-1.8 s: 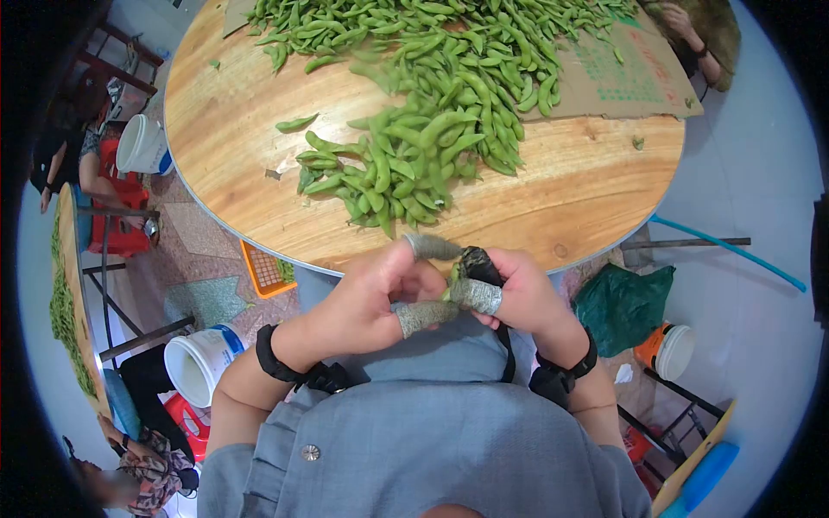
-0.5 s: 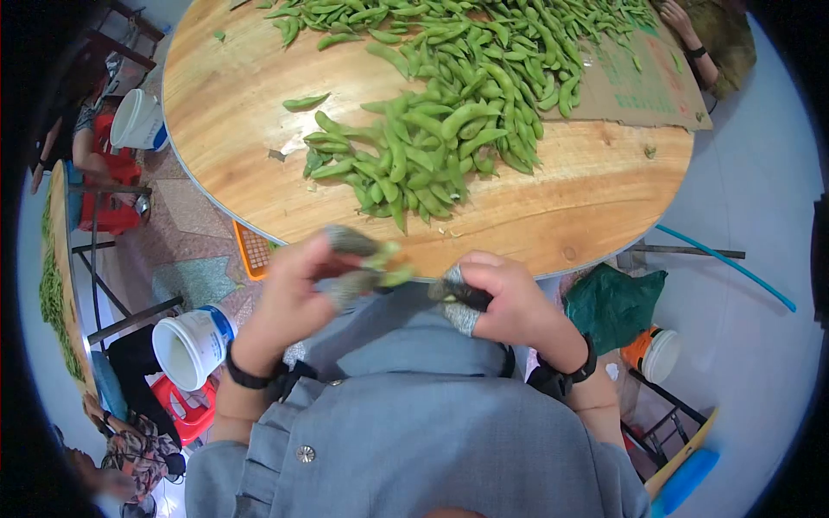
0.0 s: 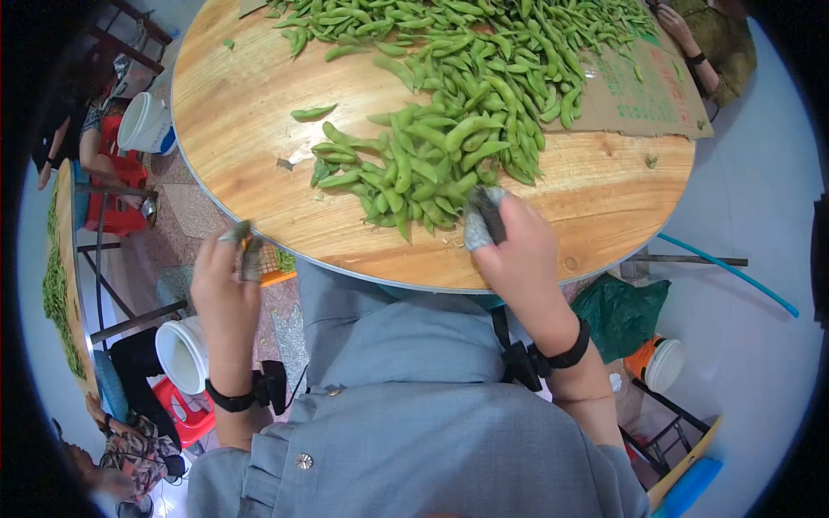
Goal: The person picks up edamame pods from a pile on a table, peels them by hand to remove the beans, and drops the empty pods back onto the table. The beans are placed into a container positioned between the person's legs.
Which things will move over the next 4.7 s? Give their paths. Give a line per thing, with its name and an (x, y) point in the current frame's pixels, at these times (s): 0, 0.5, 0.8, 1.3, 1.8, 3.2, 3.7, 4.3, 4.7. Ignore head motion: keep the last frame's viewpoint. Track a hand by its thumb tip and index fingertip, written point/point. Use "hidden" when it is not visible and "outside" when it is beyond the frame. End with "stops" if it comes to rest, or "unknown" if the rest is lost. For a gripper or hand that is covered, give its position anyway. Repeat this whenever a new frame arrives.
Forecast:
green edamame pod: hidden (449, 219) (453, 235) (458, 244) (464, 275) hidden hidden hidden hidden
left hand: (254, 255)/(250, 232) (441, 247)/(453, 227) (444, 262)/(450, 249) (436, 255)/(439, 245) (442, 272)/(451, 284) (460, 245)/(468, 226) (462, 253)/(457, 247) (468, 254)/(475, 241) (467, 260)/(465, 262)
right hand: (475, 224)/(485, 206) (469, 275)/(478, 243) (472, 284)/(465, 241) (476, 267)/(458, 255) (464, 285)/(460, 267) (508, 255)/(507, 228) (501, 257)/(504, 223) (506, 276)/(486, 239) (495, 275)/(472, 240)

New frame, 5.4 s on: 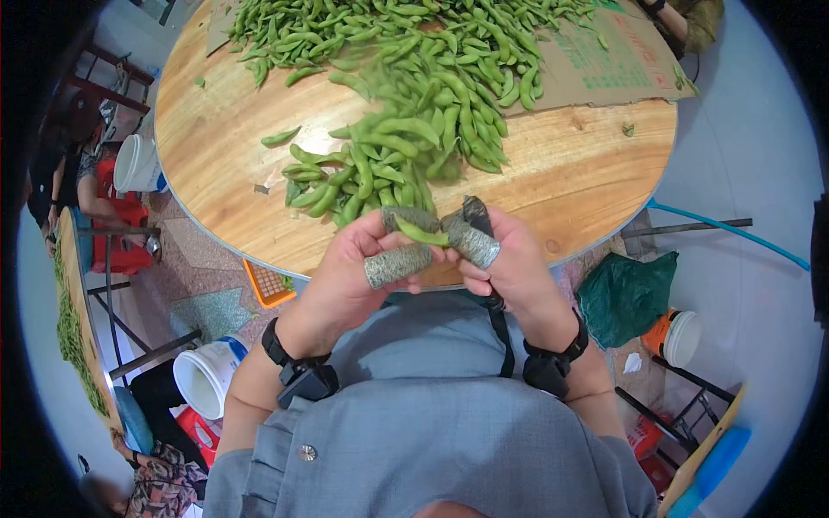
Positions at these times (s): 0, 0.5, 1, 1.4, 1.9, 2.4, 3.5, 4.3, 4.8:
green edamame pod: (421, 233) (413, 232) (404, 228) (434, 254) (436, 251) (441, 258) hidden hidden hidden
green edamame pod: hidden hidden hidden hidden hidden hidden hidden (408, 211) (422, 231)
left hand: (415, 236)/(427, 222) (425, 256)/(433, 234) (404, 245)/(412, 248) (425, 276)/(436, 266) (420, 267)/(421, 263) (432, 270)/(440, 267) (294, 266)/(289, 248) (406, 245)/(413, 230) (410, 256)/(421, 243)
right hand: (455, 235)/(447, 227) (439, 254)/(436, 228) (453, 304)/(445, 283) (459, 282)/(439, 244) (453, 272)/(428, 247) (457, 279)/(434, 259) (437, 320)/(435, 302) (430, 256)/(439, 237) (449, 277)/(432, 235)

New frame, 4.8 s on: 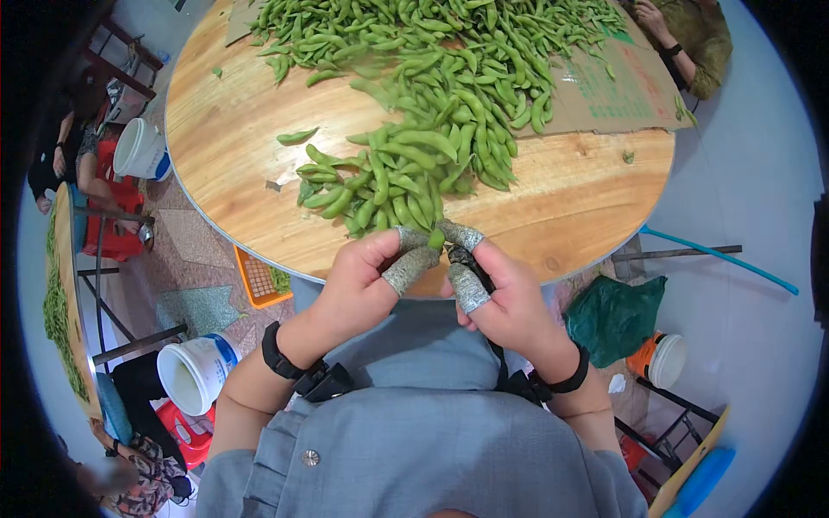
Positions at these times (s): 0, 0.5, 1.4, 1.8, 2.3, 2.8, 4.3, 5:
green edamame pod: (437, 240) (439, 269) (451, 261) (421, 263) (434, 290) (269, 271) hidden hidden
long green edamame pod: hidden hidden hidden hidden hidden hidden (434, 244) (436, 272)
left hand: (424, 263)/(434, 252) (419, 277)/(427, 284) (432, 291)/(440, 288) (406, 284)/(413, 263) (428, 312)/(428, 267) (261, 283)/(258, 264) (409, 275)/(414, 257) (435, 291)/(443, 276)
right hand: (460, 285)/(445, 245) (464, 286)/(438, 267) (470, 275)/(479, 246) (462, 317)/(471, 297) (434, 298)/(434, 297) (460, 203)/(473, 202) (461, 267)/(437, 233) (450, 257)/(442, 253)

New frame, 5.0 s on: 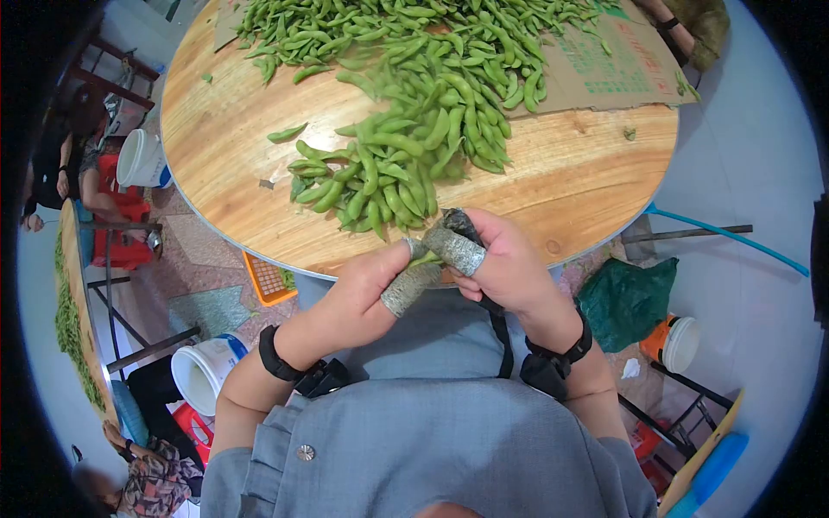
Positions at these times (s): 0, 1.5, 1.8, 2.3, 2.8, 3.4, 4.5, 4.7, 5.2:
long green edamame pod: (426, 260) (419, 264) (433, 251) (387, 193) (427, 217) (437, 239) (432, 247) (437, 233) (443, 252)
left hand: (426, 280)/(435, 264) (424, 279)/(435, 249) (415, 255)/(417, 243) (398, 224)/(415, 214) (418, 254)/(429, 247) (411, 259)/(405, 277) (433, 271)/(418, 252) (431, 256)/(419, 239) (422, 285)/(433, 284)
right hand: (440, 244)/(432, 241) (469, 304)/(459, 278) (474, 272)/(470, 257) (454, 252)/(457, 222) (461, 273)/(435, 225) (465, 274)/(437, 233) (460, 276)/(432, 234) (457, 267)/(434, 229) (463, 270)/(475, 246)

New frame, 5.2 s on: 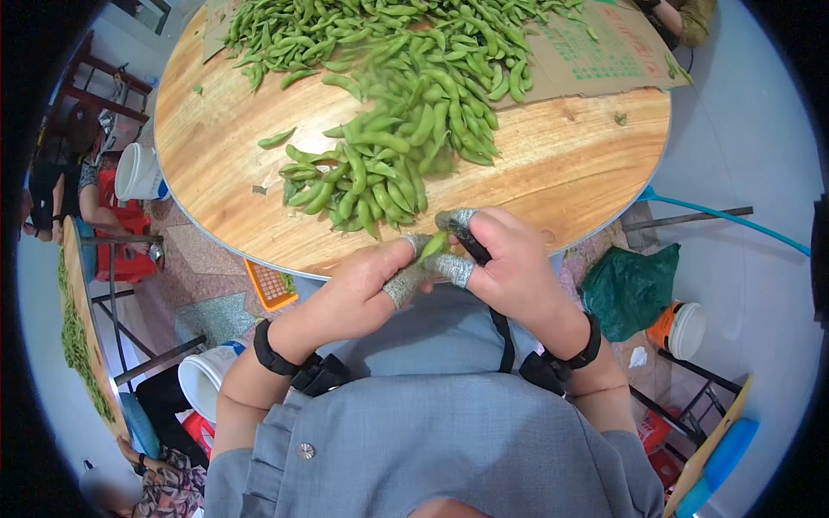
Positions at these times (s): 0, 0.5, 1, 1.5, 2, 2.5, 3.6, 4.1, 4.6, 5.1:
long green edamame pod: (433, 246) (361, 240) (234, 270) (215, 264) hidden hidden hidden hidden hidden hidden
green edamame pod: hidden hidden hidden hidden hidden (370, 249) (423, 241) (426, 248) (421, 238) (432, 311)
left hand: (413, 281)/(424, 279) (336, 279)/(353, 261) (220, 285)/(213, 265) (217, 290)/(212, 265) (330, 253)/(324, 238) (367, 265)/(342, 247) (413, 257)/(404, 246) (417, 271)/(404, 262) (410, 254)/(410, 271) (391, 328)/(400, 315)
right hand: (453, 263)/(464, 238) (437, 258)/(434, 237) (432, 315)/(416, 293) (432, 285)/(424, 267) (435, 319)/(413, 299) (417, 308)/(406, 281) (446, 262)/(421, 231) (448, 261)/(423, 244) (456, 252)/(448, 221) (440, 306)/(446, 295)

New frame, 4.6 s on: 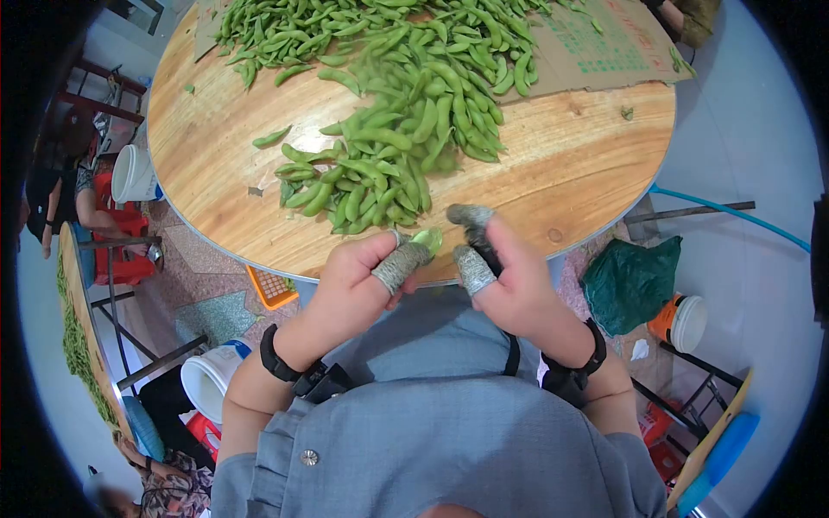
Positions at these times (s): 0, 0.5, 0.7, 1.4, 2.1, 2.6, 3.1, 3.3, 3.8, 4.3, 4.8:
green edamame pod: (426, 241) (438, 316) (333, 278) hidden hidden hidden hidden hidden hidden hidden hidden
small dark pod scrap: hidden hidden hidden (447, 209) (461, 177) hidden hidden hidden hidden hidden hidden
curved green edamame pod: hidden hidden hidden hidden hidden (462, 190) (444, 185) stops
green edamame pod: hidden hidden hidden hidden hidden (391, 241) (429, 228) (431, 219) (436, 227) (441, 223) (434, 234)
left hand: (415, 258)/(415, 276) (396, 335)/(406, 321) (320, 297)/(325, 272) (404, 218)/(408, 199) (445, 200)/(443, 185) (187, 247)/(171, 234) (411, 265)/(406, 249) (410, 251)/(418, 240) (407, 252)/(413, 239) (412, 257)/(405, 251) (413, 257)/(421, 258)
right hand: (463, 255)/(454, 223) (447, 311)/(452, 299) (453, 321)/(447, 303) (469, 222)/(478, 205) (475, 179)/(474, 174) (488, 176)/(485, 172) (438, 233)/(430, 211) (456, 260)/(437, 227) (454, 249)/(428, 222) (466, 259)/(434, 217) (458, 254)/(449, 219)

